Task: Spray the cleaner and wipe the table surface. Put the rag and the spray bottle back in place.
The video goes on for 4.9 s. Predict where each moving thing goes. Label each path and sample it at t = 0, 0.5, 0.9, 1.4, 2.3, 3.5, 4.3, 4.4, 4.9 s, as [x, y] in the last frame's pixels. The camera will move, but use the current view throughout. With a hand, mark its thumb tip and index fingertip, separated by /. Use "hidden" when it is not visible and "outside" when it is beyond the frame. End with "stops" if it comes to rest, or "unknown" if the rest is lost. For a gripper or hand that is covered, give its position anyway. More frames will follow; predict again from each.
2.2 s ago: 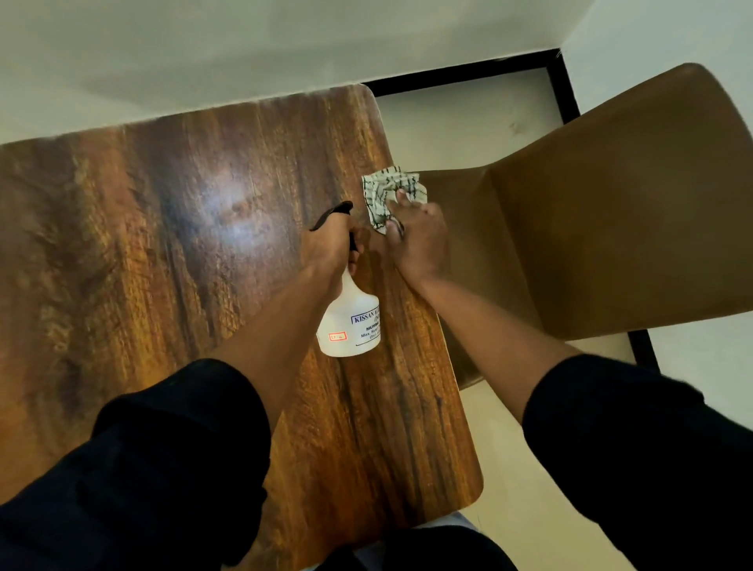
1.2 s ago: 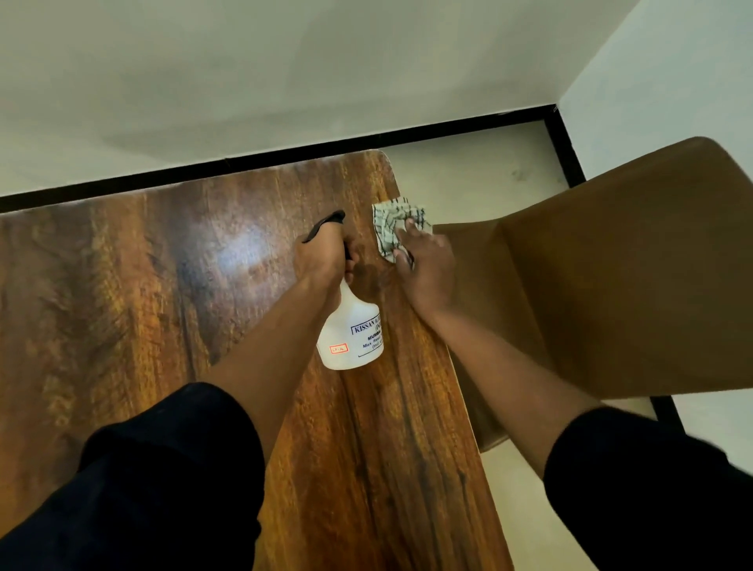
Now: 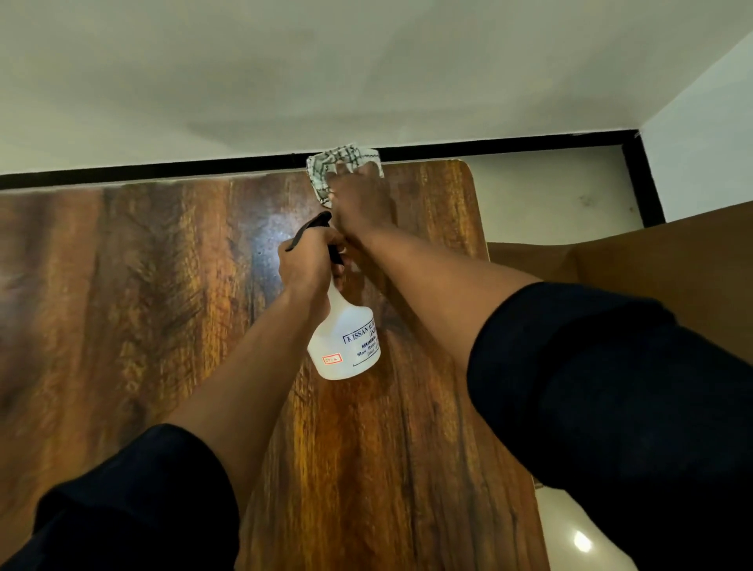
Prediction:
white spray bottle with black nozzle: [341, 323] [354, 333] [370, 395] [380, 527] outside outside outside outside outside
checkered rag: [341, 170] [463, 163] [473, 248] [478, 427] outside outside outside outside outside
left hand: [340, 245]/[338, 233] [352, 257]/[354, 253] [373, 328]/[379, 331] [388, 497]/[395, 501] outside outside outside outside outside
right hand: [345, 194]/[330, 181] [470, 178]/[467, 167] [475, 277]/[470, 265] [486, 453]/[475, 452] outside outside outside outside outside

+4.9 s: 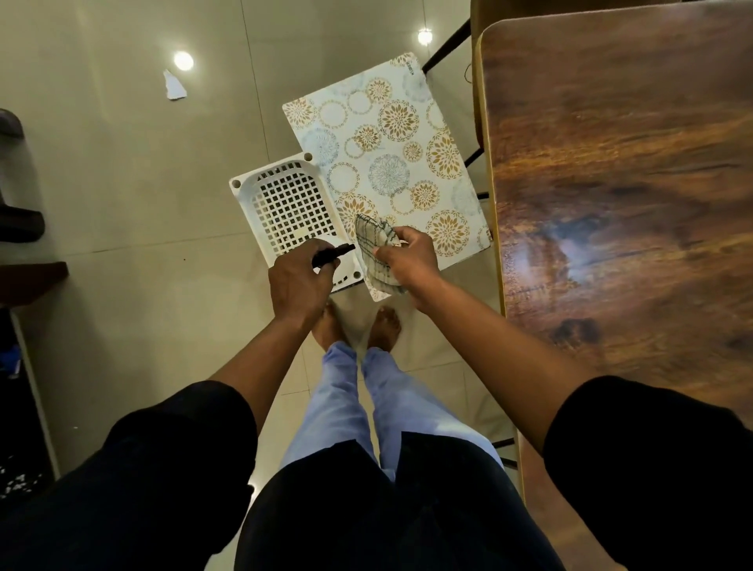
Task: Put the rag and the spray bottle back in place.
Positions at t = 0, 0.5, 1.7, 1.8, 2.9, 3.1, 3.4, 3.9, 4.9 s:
checkered rag: [379, 252] [370, 209] [280, 189] [278, 191] [261, 202] [260, 200] [270, 188] [284, 197] [294, 197]
left hand: [333, 262]/[332, 250] [323, 232]/[330, 212] [262, 181]/[260, 181] [263, 189]/[258, 189] [222, 202]/[275, 225] [231, 176]/[273, 194] [265, 193]/[262, 188] [274, 207]/[254, 198] [291, 217]/[280, 190]
right hand: [371, 249]/[386, 235] [371, 234]/[375, 219] [300, 192]/[287, 185] [296, 189]/[292, 191] [276, 185]/[255, 180] [276, 185]/[256, 184] [298, 184]/[274, 181] [316, 197]/[292, 198] [327, 203]/[308, 191]

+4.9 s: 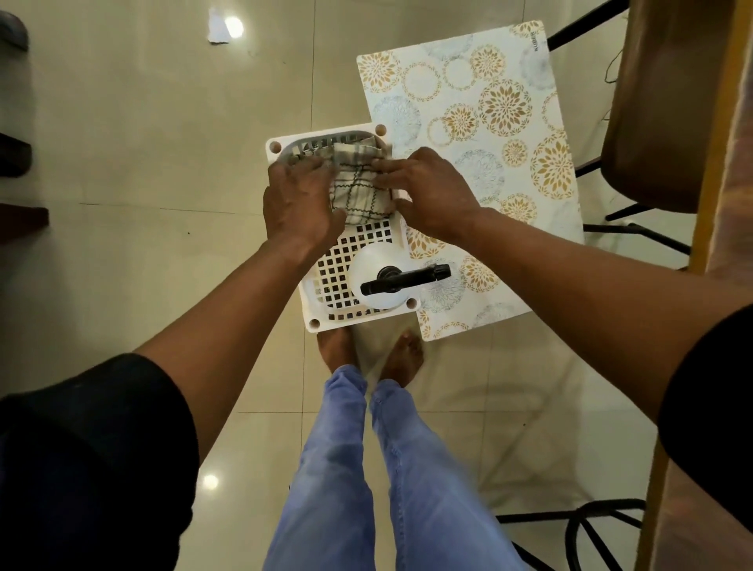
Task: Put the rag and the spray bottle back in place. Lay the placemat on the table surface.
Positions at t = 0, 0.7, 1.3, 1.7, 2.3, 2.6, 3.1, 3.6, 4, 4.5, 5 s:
white placemat with gold floral circles: [474, 177] [474, 177] [471, 176] [469, 171] [529, 210] [550, 136] outside outside outside outside outside
left hand: [341, 207]/[333, 167] [530, 328]/[548, 316] [449, 334]/[446, 337] [442, 321]/[435, 318] [522, 343]/[546, 346] [601, 350]/[581, 316] [379, 14]/outside unknown
right hand: [395, 198]/[372, 176] [526, 308]/[528, 291] [497, 319]/[499, 321] [499, 316]/[508, 313] [520, 359]/[531, 337] [526, 361]/[523, 328] [570, 276]/[603, 197] outside outside outside outside

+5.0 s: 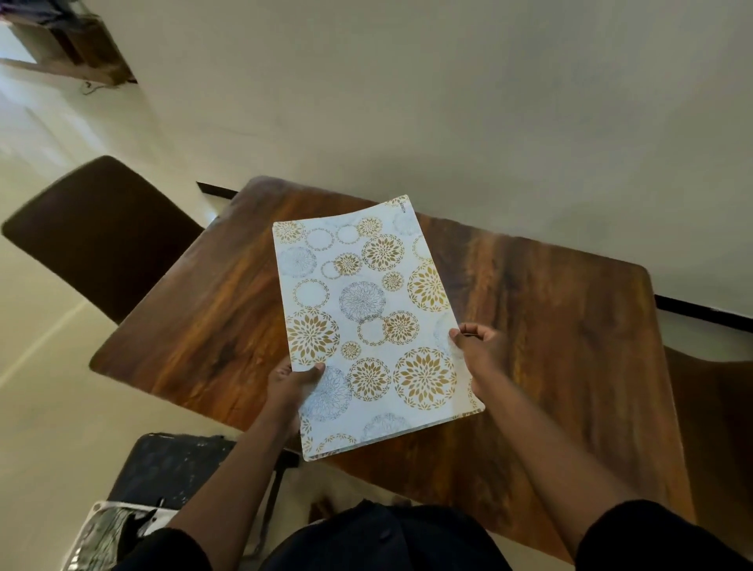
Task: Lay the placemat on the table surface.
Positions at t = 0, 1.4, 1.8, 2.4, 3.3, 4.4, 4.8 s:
white placemat with gold floral circles: [364, 304] [486, 320] [560, 357] [580, 398] [576, 383] stops
white placemat with gold floral circles: hidden [399, 282] [424, 302] [458, 330] [505, 354] [499, 363] [497, 365]
left hand: [326, 372]/[324, 362] [381, 322]/[394, 314] unknown
right hand: [453, 332]/[454, 332] [570, 394]/[568, 383] [670, 455]/[668, 437] [696, 482]/[692, 475] [688, 460]/[687, 445] stops

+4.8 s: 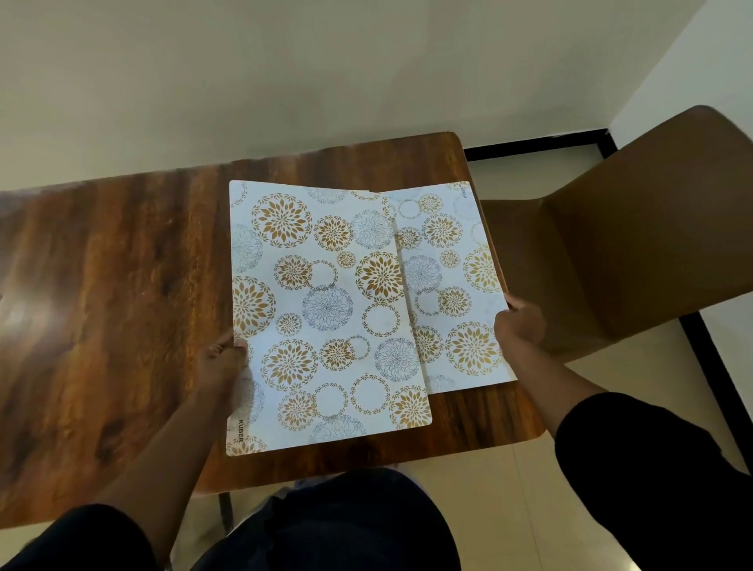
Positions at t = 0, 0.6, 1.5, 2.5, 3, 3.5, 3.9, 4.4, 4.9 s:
white placemat with gold floral circles: [425, 274] [425, 274] [422, 273] [420, 254] stops
white placemat with gold floral circles: [326, 308] [332, 309] [328, 317] [247, 312] [100, 322] outside outside outside outside
left hand: [241, 344]/[252, 331] [250, 343]/[263, 331] [243, 357]/[251, 343] [169, 358]/[181, 341] [5, 400]/[1, 384] outside outside [25, 446]/outside [23, 445]/outside
right hand: [509, 313]/[510, 297] [509, 311]/[508, 297] [495, 321]/[504, 294] [331, 327]/[319, 311] [197, 331]/[189, 318] [85, 350]/[73, 335] [37, 356]/[51, 322] [51, 355]/[56, 312] [49, 357]/[53, 307]

